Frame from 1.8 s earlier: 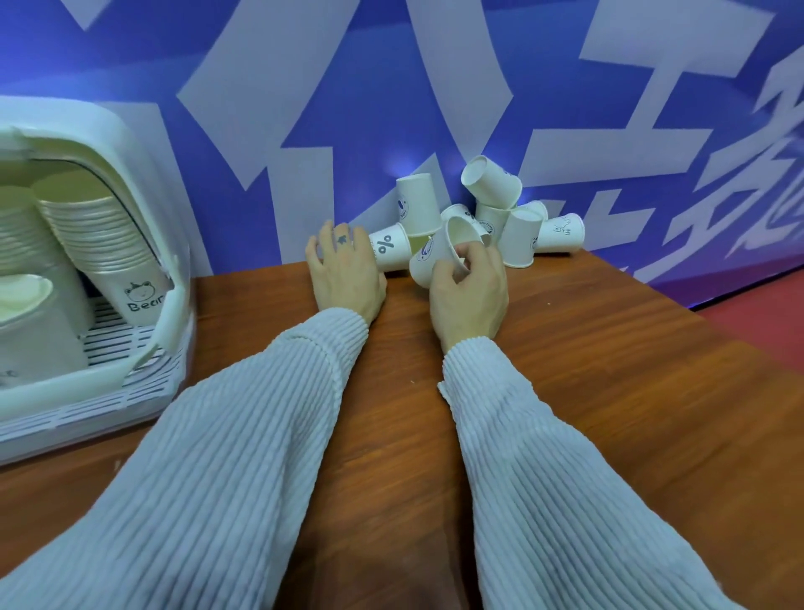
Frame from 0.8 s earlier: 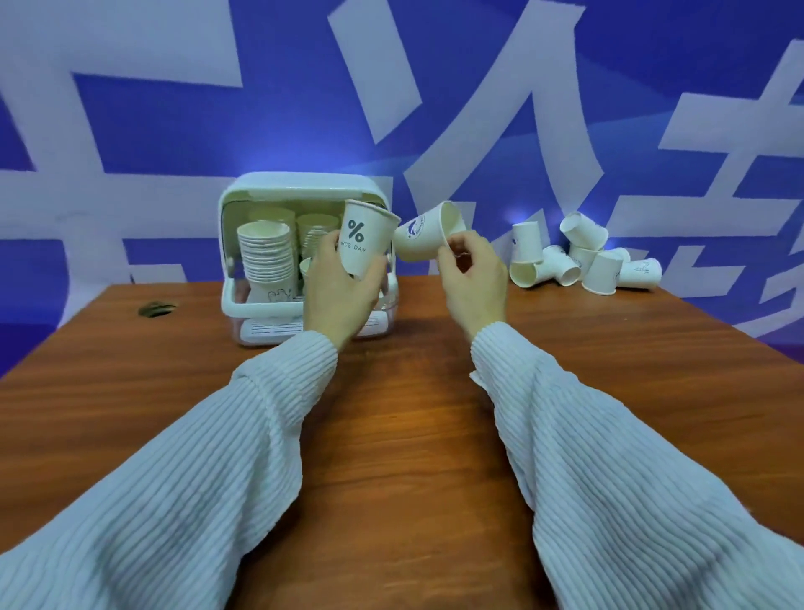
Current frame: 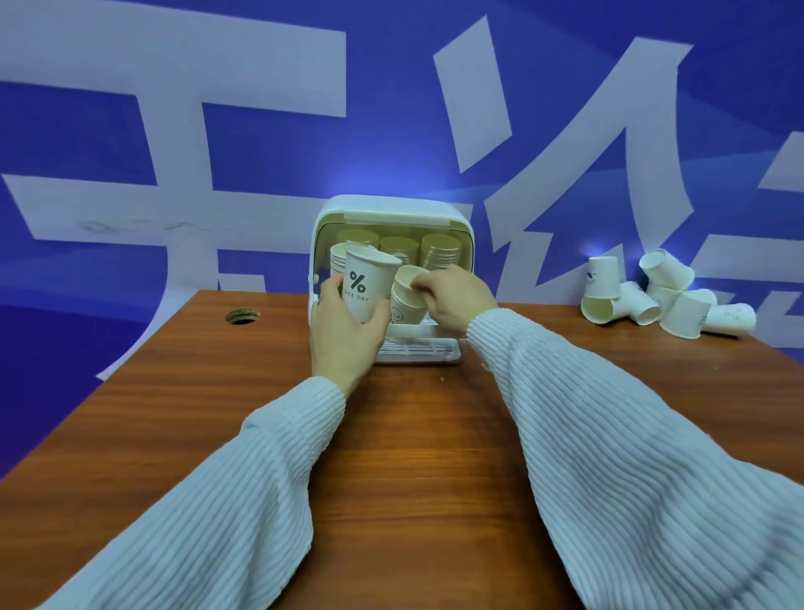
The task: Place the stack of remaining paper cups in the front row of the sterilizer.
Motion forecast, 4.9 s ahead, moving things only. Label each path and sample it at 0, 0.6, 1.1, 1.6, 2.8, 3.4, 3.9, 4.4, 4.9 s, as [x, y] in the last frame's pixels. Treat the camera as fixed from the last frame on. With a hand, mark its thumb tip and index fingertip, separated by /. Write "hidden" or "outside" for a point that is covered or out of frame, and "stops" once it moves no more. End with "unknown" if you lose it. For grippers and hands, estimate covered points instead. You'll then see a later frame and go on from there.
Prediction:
paper cup with percent sign: [367, 280] [395, 249] [403, 258] [390, 244] [407, 292] [397, 288] stops
left hand: [384, 300]/[351, 276] [409, 274]/[375, 228] [410, 278]/[382, 228] [407, 262]/[370, 220] [417, 309]/[393, 283] [517, 294]/[519, 282] [617, 334]/[605, 311] [616, 284]/[586, 254] [608, 275]/[581, 263]
right hand: [426, 290]/[413, 292] [417, 307]/[412, 301] [425, 310]/[413, 300] [442, 280]/[422, 276] [439, 301]/[429, 282] [515, 288]/[507, 276] [682, 335]/[683, 319] [674, 313]/[690, 296] [689, 309]/[715, 301]

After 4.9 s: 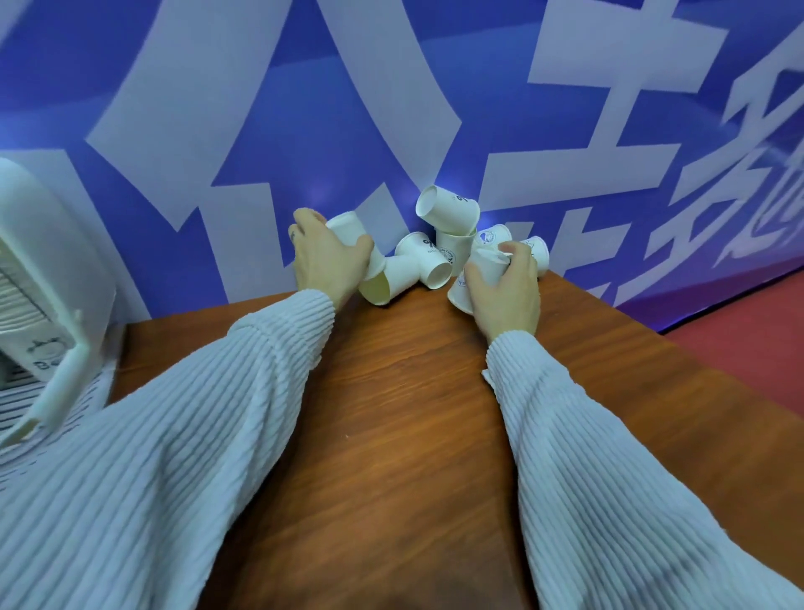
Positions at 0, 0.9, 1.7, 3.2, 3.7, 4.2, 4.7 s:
paper cup with blue logo: [356, 244] [20, 341] outside outside outside outside outside
paper cup with blue logo: [477, 279] [246, 350] outside outside hidden hidden hidden
left hand: [362, 236]/[323, 223] [8, 381]/outside outside outside outside [51, 394]/[61, 327] [370, 318]/[334, 277]
right hand: [470, 265]/[499, 247] [248, 382]/[305, 340] outside outside outside [134, 351]/[106, 300] [424, 296]/[431, 270]

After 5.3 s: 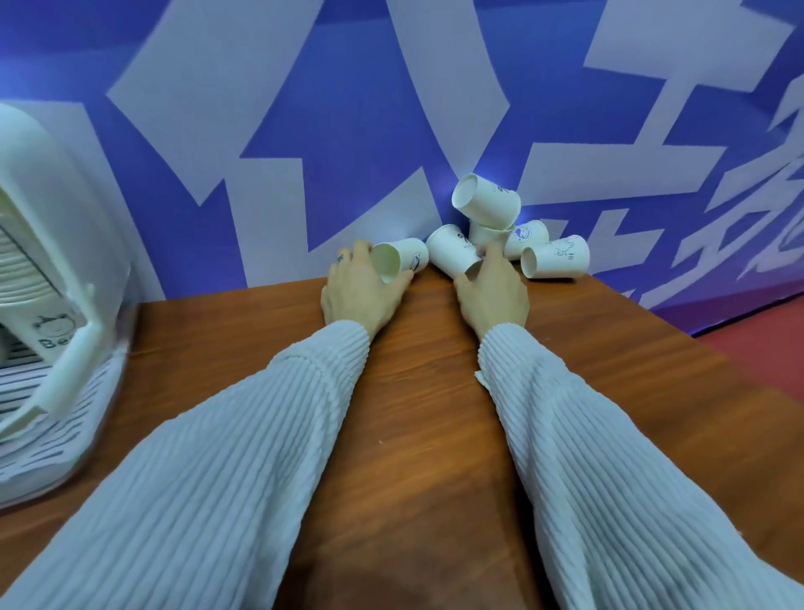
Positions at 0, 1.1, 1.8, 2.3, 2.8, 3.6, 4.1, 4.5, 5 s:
white printed paper cup: [400, 259] outside outside outside outside outside stops
paper cup with percent sign: [455, 253] [88, 264] outside hidden hidden hidden hidden hidden hidden
paper cup with percent sign: [486, 201] [486, 201] [486, 201] [486, 201] [486, 201] [486, 201] [486, 201] [474, 196] [461, 195]
left hand: [411, 271]/[370, 251] outside unknown
right hand: [463, 274]/[479, 253] [10, 335]/[188, 137] outside outside outside outside [486, 299]/[494, 258] [464, 224]/[480, 185] [440, 212]/[466, 167]

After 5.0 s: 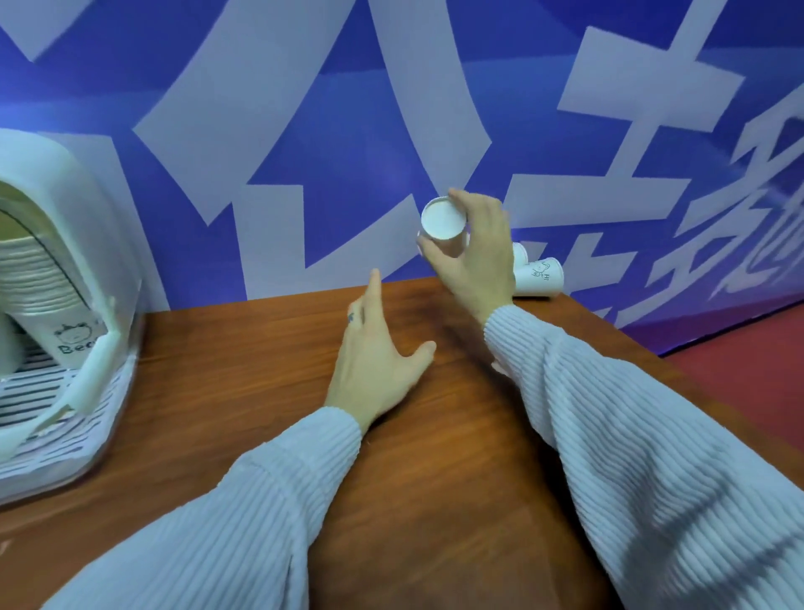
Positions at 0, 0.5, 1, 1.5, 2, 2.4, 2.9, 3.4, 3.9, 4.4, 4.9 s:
paper cup with percent sign: [446, 224] [395, 306] [377, 309] [186, 276] outside outside outside outside outside outside outside
paper cup with blue logo: [466, 260] [465, 256] [459, 246] [308, 217] outside outside hidden hidden hidden hidden hidden
left hand: [435, 339]/[373, 267] [408, 311]/[359, 270] [400, 312]/[347, 285] [179, 285]/[91, 193] unknown
right hand: [426, 238]/[450, 199] [448, 262]/[460, 236] [468, 259]/[465, 254] [353, 229]/[348, 243] outside outside outside outside outside [123, 337]/[89, 278] [472, 349]/[468, 311]

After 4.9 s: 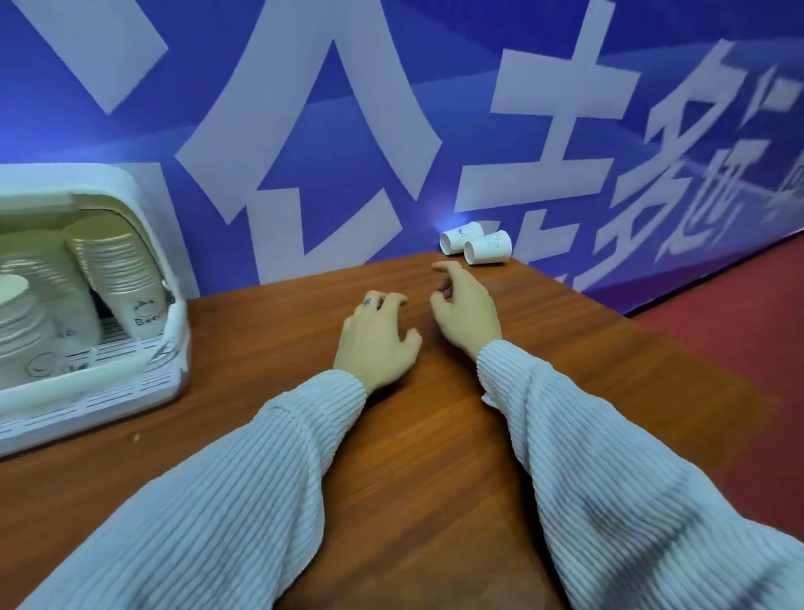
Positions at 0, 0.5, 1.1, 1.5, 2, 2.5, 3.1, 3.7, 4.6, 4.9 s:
paper cup with Hi doodle: [487, 249] [487, 249] [474, 252] [427, 277] [428, 274] [394, 280] outside outside outside outside
paper cup with blue logo: [461, 238] [461, 238] [461, 238] [461, 238] [454, 245] [454, 266] [65, 227] outside hidden hidden
left hand: [415, 329]/[405, 300] [463, 294]/[448, 271] [462, 304]/[425, 248] [434, 288]/[405, 264] [434, 284]/[399, 258] [405, 296]/[379, 276] outside outside outside outside
right hand: [438, 293]/[433, 268] [501, 254]/[520, 236] [494, 257]/[487, 253] [464, 240]/[460, 235] [466, 254]/[462, 252] [473, 276]/[469, 271] [121, 244]/[120, 251] outside outside outside

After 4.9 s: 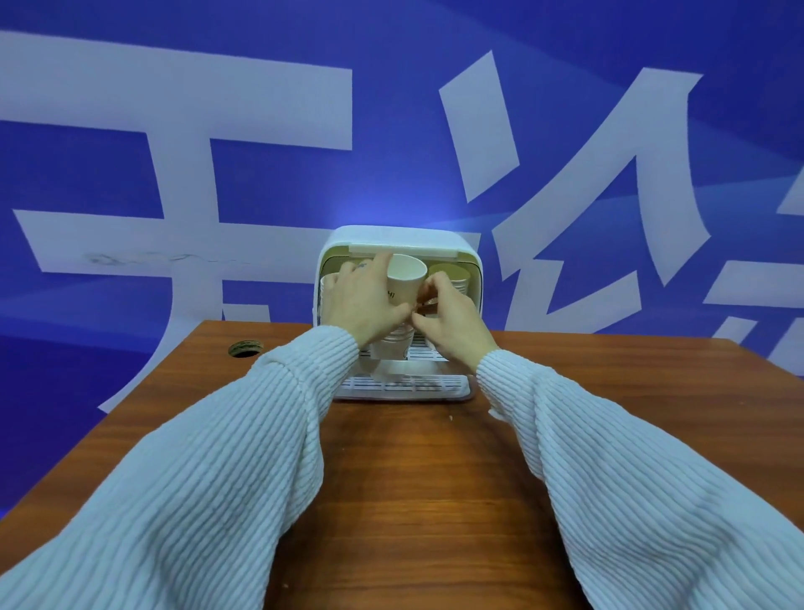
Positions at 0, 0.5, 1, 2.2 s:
paper cup with Hi doodle: [403, 280] [401, 287] [396, 296] [393, 305]
clear sterilizer lid: [400, 249] [400, 249] [400, 249] [391, 270]
left hand: [411, 301]/[389, 251] [397, 300]/[379, 285] [377, 319]/[377, 290] [373, 366]/[377, 362]
right hand: [405, 313]/[421, 299] [403, 304]/[405, 288] [409, 315]/[398, 295] [432, 295]/[427, 289]

